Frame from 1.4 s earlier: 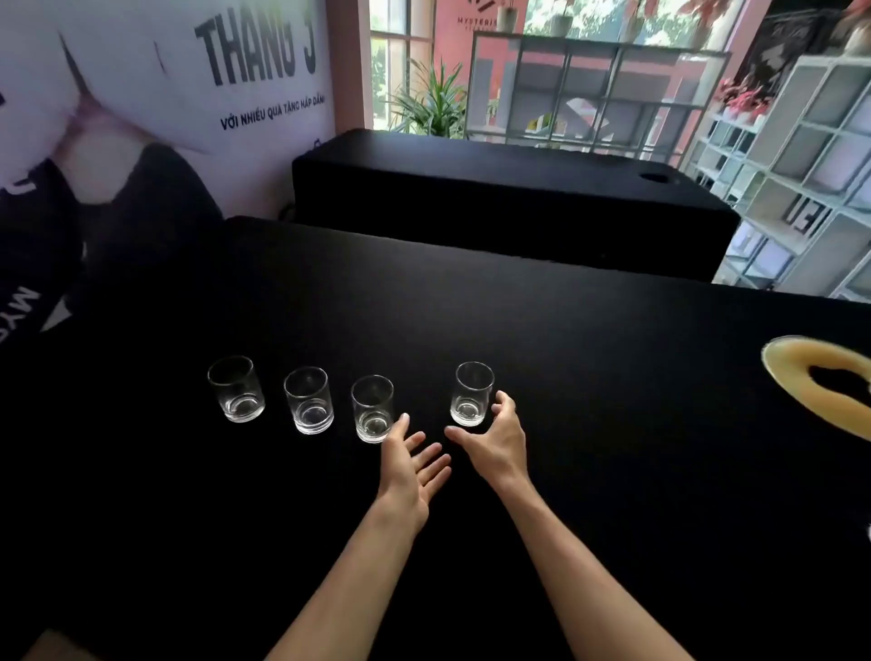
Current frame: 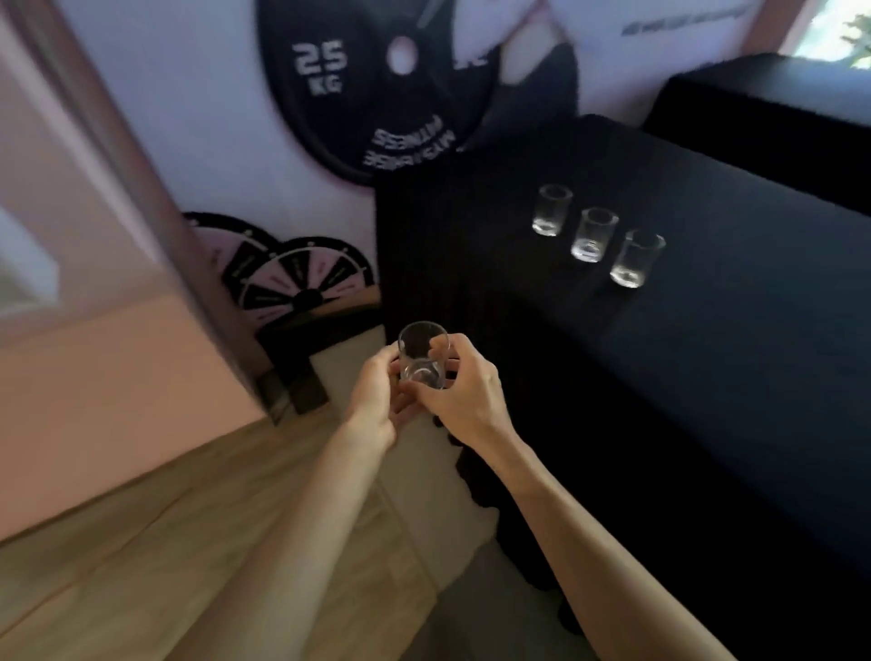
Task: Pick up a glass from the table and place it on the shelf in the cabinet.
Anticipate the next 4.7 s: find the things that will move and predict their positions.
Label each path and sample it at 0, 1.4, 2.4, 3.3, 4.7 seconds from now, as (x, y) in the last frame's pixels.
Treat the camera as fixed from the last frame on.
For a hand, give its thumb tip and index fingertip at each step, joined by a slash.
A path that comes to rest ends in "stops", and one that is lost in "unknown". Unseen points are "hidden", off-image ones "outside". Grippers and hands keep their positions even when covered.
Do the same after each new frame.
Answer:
clear drinking glass: (425, 356) outside outside outside hidden
left hand: (405, 346)/(423, 361) outside outside outside outside
right hand: (412, 382)/(433, 348) outside outside outside outside

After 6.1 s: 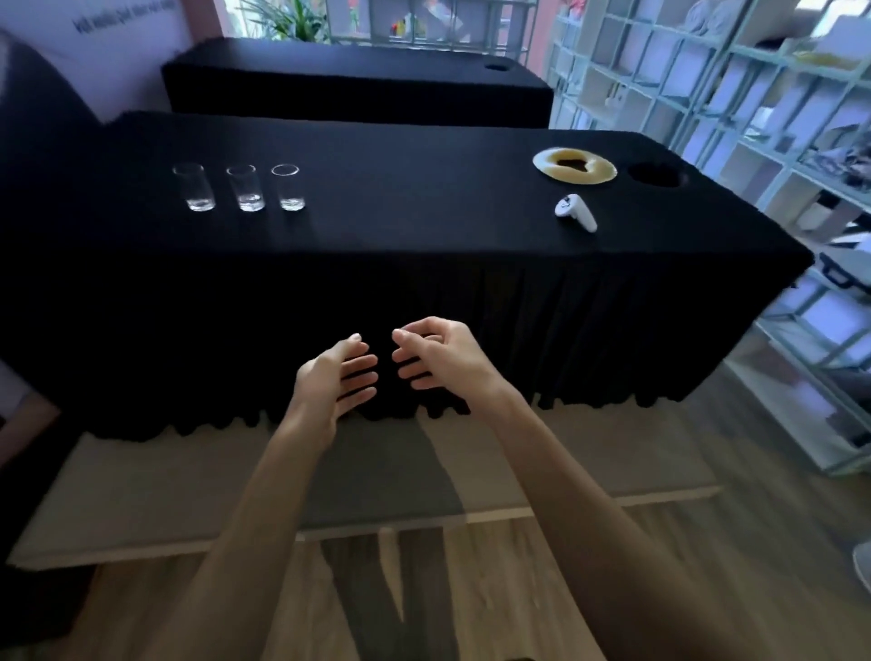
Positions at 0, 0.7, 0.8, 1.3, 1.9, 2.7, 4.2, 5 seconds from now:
clear drinking glass: (288, 188) (288, 188) (288, 188) (288, 188) (281, 201) (162, 352) hidden hidden
left hand: (356, 335)/(365, 343) (303, 207)/(312, 221) (292, 203)/(303, 216) (264, 191)/(279, 205) (267, 194)/(285, 204) (154, 357)/(169, 358) unknown
right hand: (399, 327)/(397, 332) (336, 222)/(344, 215) (323, 214)/(332, 208) (283, 200)/(308, 184) (273, 211)/(287, 196) (184, 371)/(168, 342) unknown

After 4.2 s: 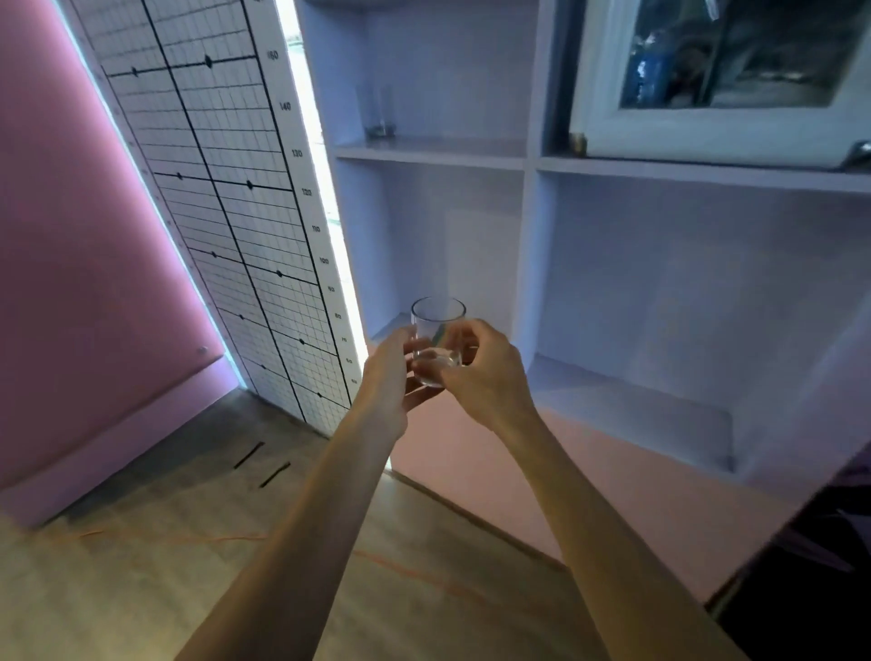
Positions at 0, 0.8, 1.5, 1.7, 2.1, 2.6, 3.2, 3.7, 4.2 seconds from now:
clear drinking glass: (438, 339) (370, 142) (409, 117) (412, 115) (415, 118) (417, 122) (417, 122) hidden hidden
left hand: (412, 326)/(431, 340) (345, 123)/(361, 143) (342, 78)/(364, 99) (345, 76)/(367, 99) (346, 77)/(366, 103) (349, 86)/(366, 102) (472, 231)/(493, 258) (743, 635)/outside unknown
right hand: (419, 349)/(444, 325) (346, 142)/(380, 125) (386, 123)/(417, 111) (387, 123)/(416, 118) (391, 125)/(425, 110) (378, 108)/(418, 113) (491, 265)/(504, 264) outside unknown

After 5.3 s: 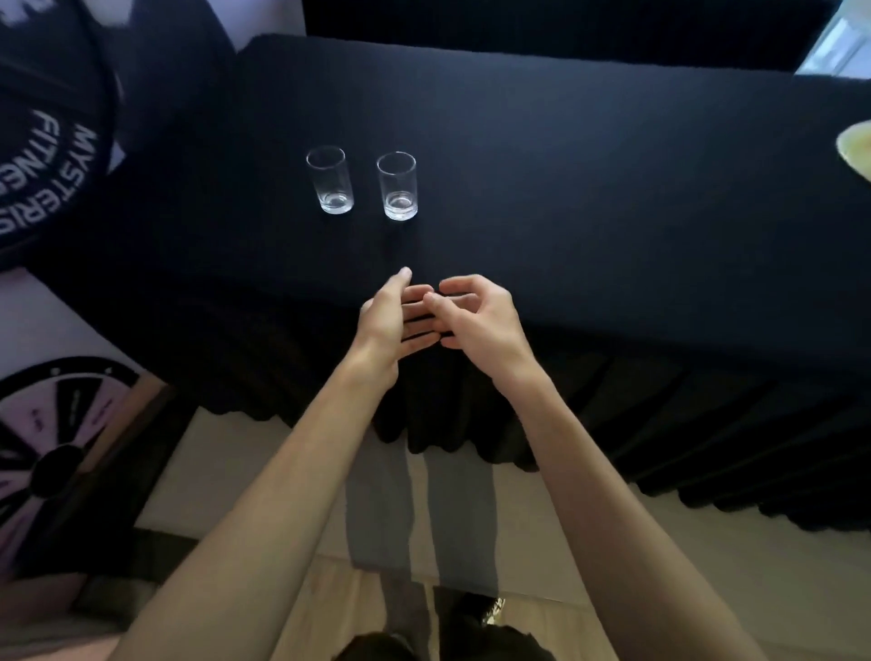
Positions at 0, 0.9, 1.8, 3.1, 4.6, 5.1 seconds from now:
clear drinking glass: (397, 185) (397, 180) (298, 350) hidden hidden hidden
left hand: (409, 274)/(434, 296) (366, 194)/(379, 214) (262, 347)/(300, 357) unknown
right hand: (430, 298)/(441, 288) (381, 201)/(410, 189) (297, 391)/(310, 344) unknown

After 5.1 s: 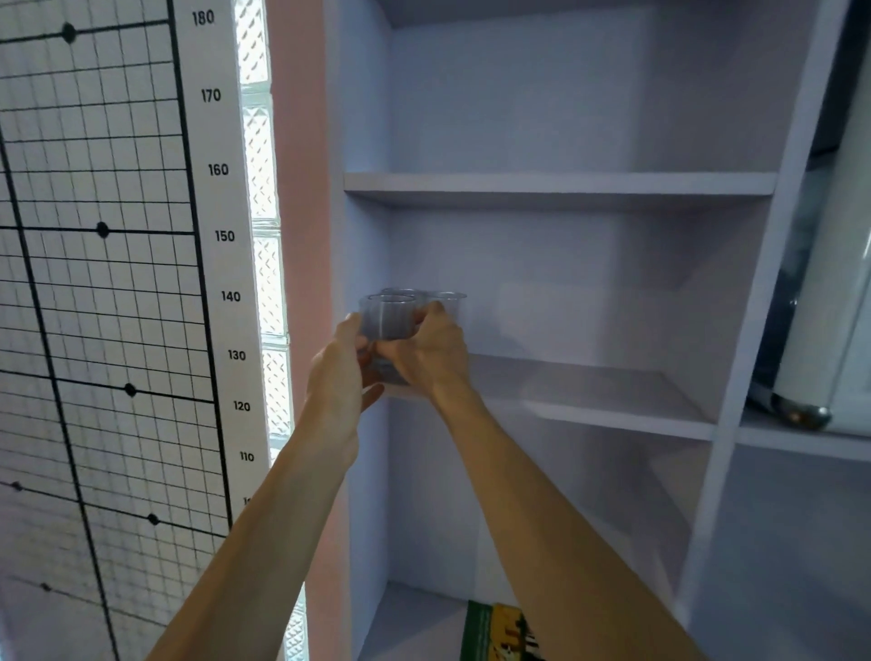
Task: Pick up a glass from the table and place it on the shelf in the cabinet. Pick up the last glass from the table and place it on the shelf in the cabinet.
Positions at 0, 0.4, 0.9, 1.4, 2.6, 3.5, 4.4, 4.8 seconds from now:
left hand: (356, 313)/(381, 336) (352, 316)/(381, 340) (396, 405)/(435, 424) outside unknown
right hand: (374, 343)/(414, 317) (365, 339)/(411, 317) (405, 408)/(428, 391) outside unknown

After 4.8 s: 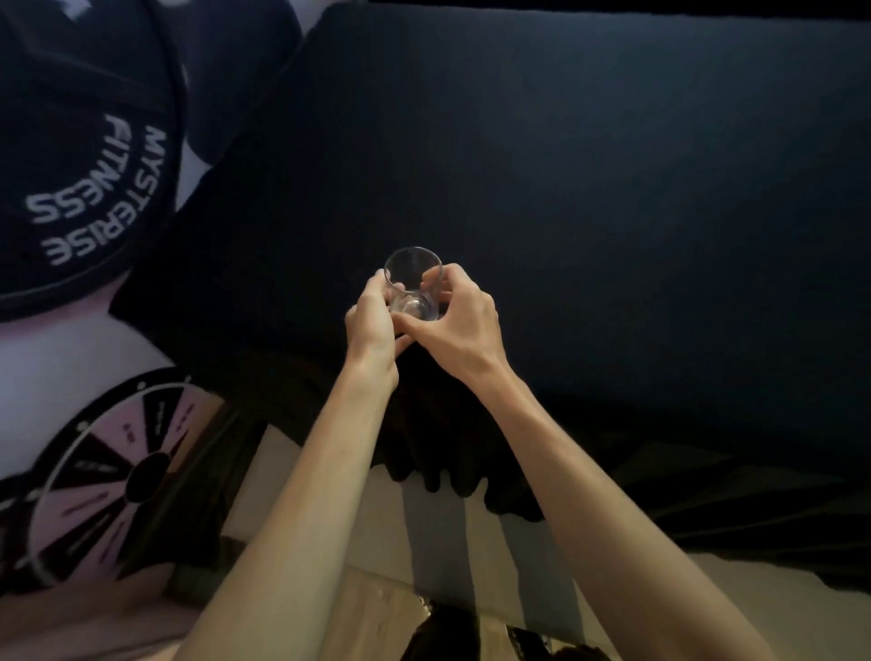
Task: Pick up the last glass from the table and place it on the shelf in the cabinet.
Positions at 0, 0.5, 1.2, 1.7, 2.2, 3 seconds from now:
clear drinking glass: (414, 285) (216, 558) hidden hidden hidden hidden
left hand: (382, 282)/(405, 296) (173, 568)/(229, 544) unknown
right hand: (391, 320)/(423, 290) (222, 601)/(228, 517) unknown

